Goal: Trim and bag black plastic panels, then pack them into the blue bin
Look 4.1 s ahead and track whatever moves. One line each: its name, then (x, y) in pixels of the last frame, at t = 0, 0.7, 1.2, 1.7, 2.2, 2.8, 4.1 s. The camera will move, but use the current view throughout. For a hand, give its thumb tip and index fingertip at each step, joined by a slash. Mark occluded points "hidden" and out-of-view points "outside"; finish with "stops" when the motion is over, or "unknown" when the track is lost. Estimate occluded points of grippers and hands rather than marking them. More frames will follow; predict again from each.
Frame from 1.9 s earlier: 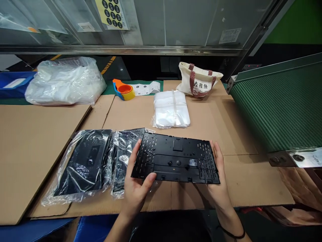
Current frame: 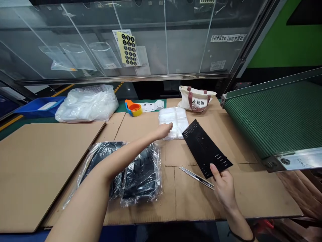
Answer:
black plastic panel: (205, 149) (195, 145) (201, 147) (187, 145) (190, 144) (178, 162) (191, 145)
clear plastic bag: hidden hidden hidden (172, 129) (171, 128) (170, 127) (188, 142)
right hand: (211, 164)/(207, 160) (199, 161)/(197, 160) (203, 161)/(202, 163) (191, 160)/(189, 163) (195, 159)/(192, 164) (198, 166)/(194, 164) (192, 165)/(191, 160)

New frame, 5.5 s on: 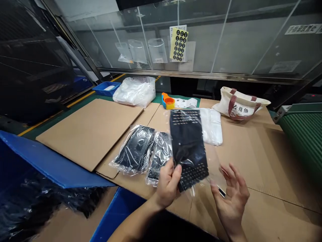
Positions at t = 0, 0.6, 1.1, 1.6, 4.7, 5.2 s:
black plastic panel: (189, 148) (185, 135) (169, 158) (168, 158) hidden hidden
clear plastic bag: (191, 153) (186, 140) (170, 156) (168, 161) hidden hidden
stack of bagged black panels: (160, 155) (160, 155) (160, 155) (164, 167) hidden (61, 216)
left hand: (181, 164)/(187, 155) (177, 171)/(176, 153) (151, 160)/(155, 148) (162, 156)/(158, 144) unknown
right hand: (213, 181)/(232, 172) (208, 199)/(215, 182) (175, 149)/(175, 145) (176, 155)/(179, 150) unknown

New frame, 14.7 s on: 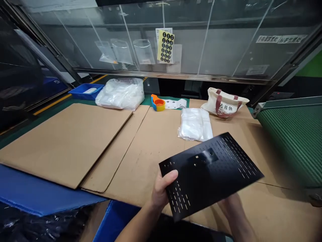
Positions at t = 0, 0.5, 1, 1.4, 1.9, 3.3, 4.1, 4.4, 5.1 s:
black plastic panel: (210, 173) (206, 186) (209, 178) (208, 178) (199, 178) (212, 167) (249, 163) (227, 155) (209, 149)
left hand: (176, 171)/(183, 167) (168, 158)/(179, 167) (170, 150)/(185, 158) (173, 151)/(181, 156) (170, 155)/(171, 149) (179, 146)/(183, 137) (195, 124)/(194, 129) (196, 130)/(192, 130) (196, 129)/(195, 127)
right hand: (218, 180)/(210, 175) (243, 174)/(229, 170) (250, 175)/(235, 171) (250, 176)/(234, 172) (233, 178)/(219, 173) (238, 190)/(229, 179) (251, 187)/(247, 188) (233, 176)/(228, 175) (213, 164)/(212, 168)

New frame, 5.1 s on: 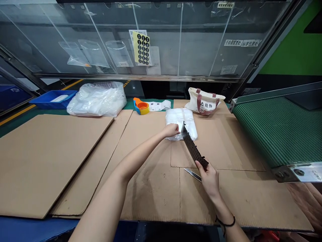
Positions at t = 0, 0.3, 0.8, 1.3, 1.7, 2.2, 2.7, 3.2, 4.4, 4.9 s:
black plastic panel: (193, 147) (193, 147) (198, 148) (195, 157) (188, 157) (175, 161) (193, 149) (146, 160) (138, 152) (138, 152)
clear plastic bag: (176, 132) (177, 130) (175, 125) (179, 129) (172, 139) (163, 145) (192, 149) (144, 161) (140, 151) (140, 151)
left hand: (181, 129)/(180, 127) (182, 125)/(180, 125) (178, 121)/(176, 122) (183, 136)/(183, 131) (189, 140)/(189, 132) (195, 151)/(194, 141) (201, 175)/(204, 160) (143, 172)/(150, 167) unknown
right hand: (197, 162)/(198, 166) (196, 162)/(197, 166) (202, 164)/(201, 163) (200, 170)/(199, 167) (197, 170)/(197, 167) (190, 171)/(190, 168) (192, 170)/(190, 173) (153, 185)/(141, 175) (289, 100)/(296, 93) (318, 90)/(315, 93)

